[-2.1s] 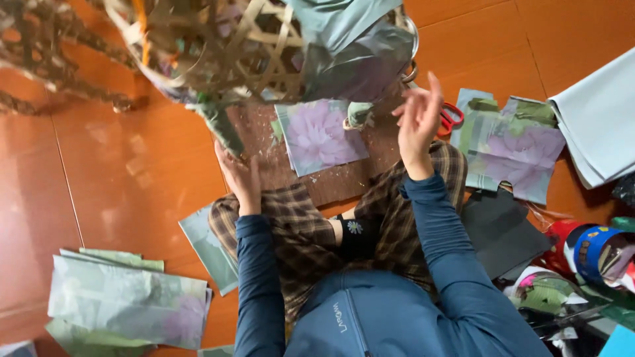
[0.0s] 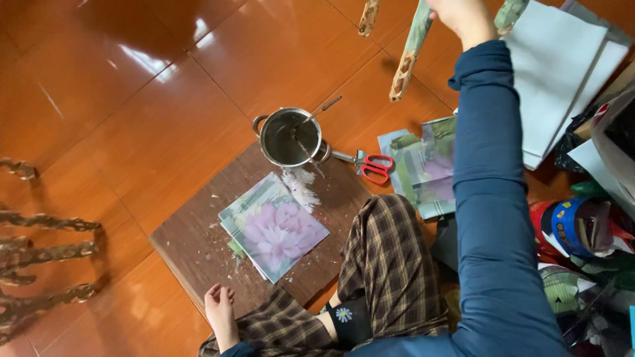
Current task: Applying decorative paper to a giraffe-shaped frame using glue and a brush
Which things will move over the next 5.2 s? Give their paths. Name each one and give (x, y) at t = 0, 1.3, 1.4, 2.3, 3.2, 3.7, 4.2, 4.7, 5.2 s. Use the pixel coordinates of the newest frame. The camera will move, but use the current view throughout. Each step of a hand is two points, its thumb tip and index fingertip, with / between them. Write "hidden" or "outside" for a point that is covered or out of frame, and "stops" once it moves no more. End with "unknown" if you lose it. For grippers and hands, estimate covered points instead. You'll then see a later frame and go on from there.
notched green patterned paper sheet: (409, 164) (414, 167) (413, 168) (416, 167) (458, 163) (296, 246) (272, 253) (274, 256) (264, 261)
two-stick glue brush: (313, 115) (313, 115) (313, 115) (313, 115) (313, 115) (313, 115) (313, 115) (313, 164) (302, 185)
left hand: (223, 288)/(220, 284) (245, 290)/(243, 284) (245, 290)/(242, 283) (247, 293)/(243, 286) (249, 289)/(246, 282) (271, 285)/(275, 272) (246, 279)/(254, 275) (247, 291)/(237, 280) (249, 295)/(228, 278)

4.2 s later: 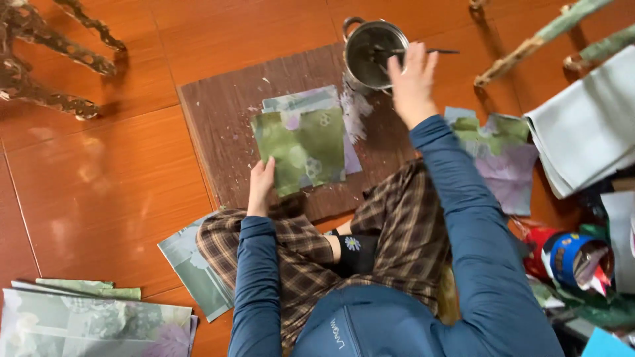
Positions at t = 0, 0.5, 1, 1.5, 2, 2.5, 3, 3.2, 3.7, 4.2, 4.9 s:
notched green patterned paper sheet: (301, 149) (297, 153) (289, 153) (284, 151) (287, 147) (289, 149) (292, 150) (291, 150) (285, 150) (289, 144) (259, 137)
two-stick glue brush: (417, 52) (389, 77) (377, 89) (299, 135) (336, 175) (321, 118) (374, 81) (363, 93) (261, 147) (286, 195) (302, 151)
left hand: (271, 160)/(277, 161) (263, 173)/(256, 160) (265, 177)/(252, 152) (300, 182)/(300, 166) (291, 185)/(299, 163) (289, 183)/(297, 165) (272, 177)/(252, 175) (273, 181)/(256, 178) (271, 178)/(257, 181) (263, 172)/(260, 174) (272, 181)/(269, 174)
right hand: (390, 81)/(394, 55) (405, 91)/(407, 96) (399, 111)/(398, 109) (332, 161)/(320, 144) (366, 208)/(357, 189) (347, 140)/(341, 128) (388, 98)/(385, 94) (382, 126)/(373, 117) (298, 171)/(282, 154) (328, 219)/(312, 200) (332, 179)/(326, 167)

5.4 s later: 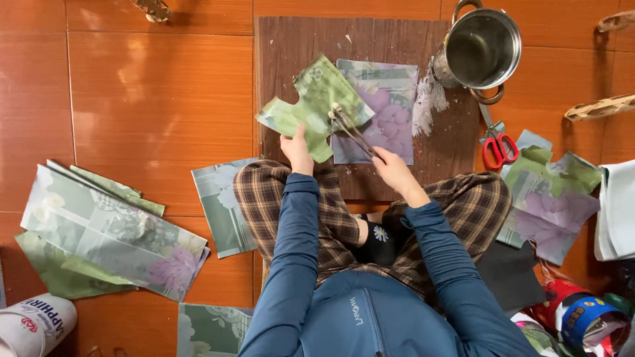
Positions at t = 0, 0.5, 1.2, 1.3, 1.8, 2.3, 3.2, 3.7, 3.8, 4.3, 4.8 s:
mostly bare woven bamboo giraffe frame: (152, 9) (152, 9) (152, 9) (152, 9) (152, 9) (152, 9) outside (67, 46) (67, 46) (87, 38) (288, 33)
notched green patterned paper sheet: (313, 107) (314, 109) (318, 91) (319, 93) (329, 87) (358, 117) (405, 108) (409, 124) (415, 131) (461, 176) (504, 166)
two-stick glue brush: (354, 134) (338, 98) (486, 77) stops
left hand: (299, 123)/(289, 127) (305, 130)/(285, 132) (294, 106)/(289, 104) (293, 103)/(291, 101) (308, 86)/(309, 84) (297, 132)/(287, 111) outside (153, 155)/(131, 141) (105, 145)/(100, 129) (89, 81)/(72, 59) (287, 96)/(260, 71)
right hand: (373, 160)/(369, 148) (350, 130)/(349, 122) (477, 108)/(457, 100) (404, 127)/(395, 124) (343, 145)/(324, 138) (409, 91)/(387, 81) (448, 95)/(434, 75) (450, 109)/(431, 93) (456, 115)/(435, 101) (519, 179)/(496, 153) (531, 187)/(528, 176)

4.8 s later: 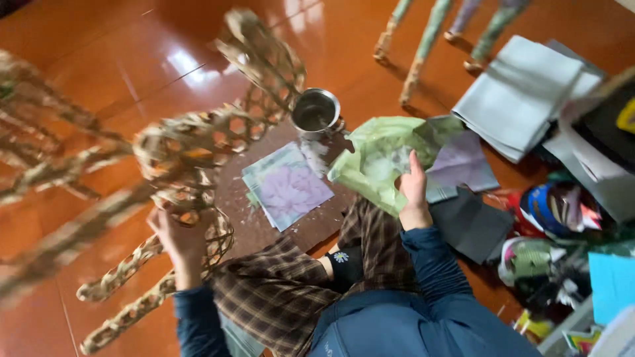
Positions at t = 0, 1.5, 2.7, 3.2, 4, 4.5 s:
mostly bare woven bamboo giraffe frame: (184, 174) (252, 202) (239, 197) (239, 205) (242, 209) (246, 207)
notched green patterned paper sheet: (385, 159) (303, 168) (283, 182) (304, 178) (283, 177) (283, 184)
left hand: (210, 210)/(181, 206) (272, 206)/(271, 207) (248, 184)/(247, 182) (251, 198)/(247, 177) (252, 185)/(247, 188) (244, 185)/(234, 175)
right hand: (410, 158)/(404, 153) (281, 197)/(286, 190) (305, 178)/(286, 184) (324, 143)/(327, 151) (296, 175)/(286, 156) (298, 200)/(279, 172)

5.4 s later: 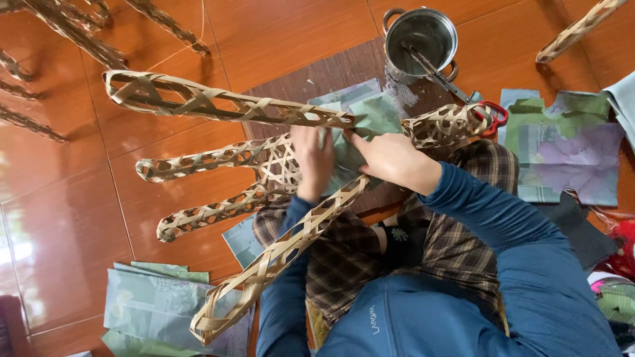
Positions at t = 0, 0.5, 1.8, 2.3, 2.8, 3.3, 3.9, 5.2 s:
mostly bare woven bamboo giraffe frame: (298, 159) (294, 158) (296, 152) (295, 173) (310, 176) (306, 180) (295, 168) (283, 145)
notched green patterned paper sheet: (357, 134) (353, 131) (338, 124) (353, 155) (359, 161) (353, 183) (319, 176) (279, 131)
left hand: (331, 128)/(330, 121) (337, 121)/(337, 124) (326, 154)/(322, 151) (350, 153)/(343, 131) (360, 153)/(349, 135) (358, 153)/(343, 112) (346, 135)/(345, 121) (218, 119)/(227, 84)
right hand: (360, 167)/(349, 129) (358, 159)/(348, 121) (356, 123)/(362, 89) (384, 129)/(382, 130) (364, 117)/(369, 107) (357, 157)/(343, 136) (331, 167)/(327, 137) (343, 148)/(351, 102)

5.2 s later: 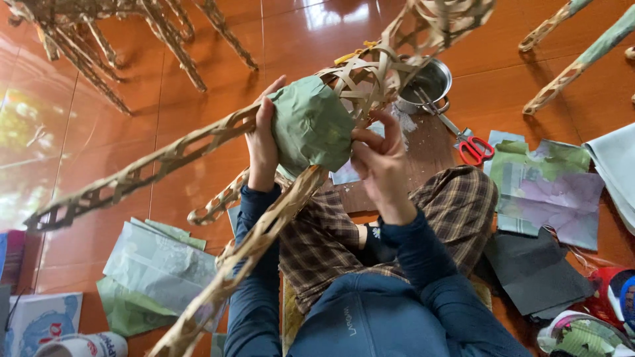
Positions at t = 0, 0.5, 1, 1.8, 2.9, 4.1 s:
mostly bare woven bamboo giraffe frame: (313, 129) (233, 58) (287, 171) (227, 145) stops
notched green patterned paper sheet: (311, 124) (173, 64) (259, 170) (203, 154) stops
two-stick glue brush: (429, 102) (429, 102) (429, 102) (429, 102) (423, 143) (366, 210)
left hand: (270, 97)/(282, 77) (166, 120)/(127, 113) (223, 193)/(238, 183) (301, 192)/(311, 191) (358, 206)/(350, 203) (351, 206)/(351, 205)
right hand: (359, 145)/(372, 109) (368, 184)/(349, 174) (367, 205)/(355, 201) (375, 166)/(377, 166) (450, 177)/(446, 169) (407, 256)/(401, 237)

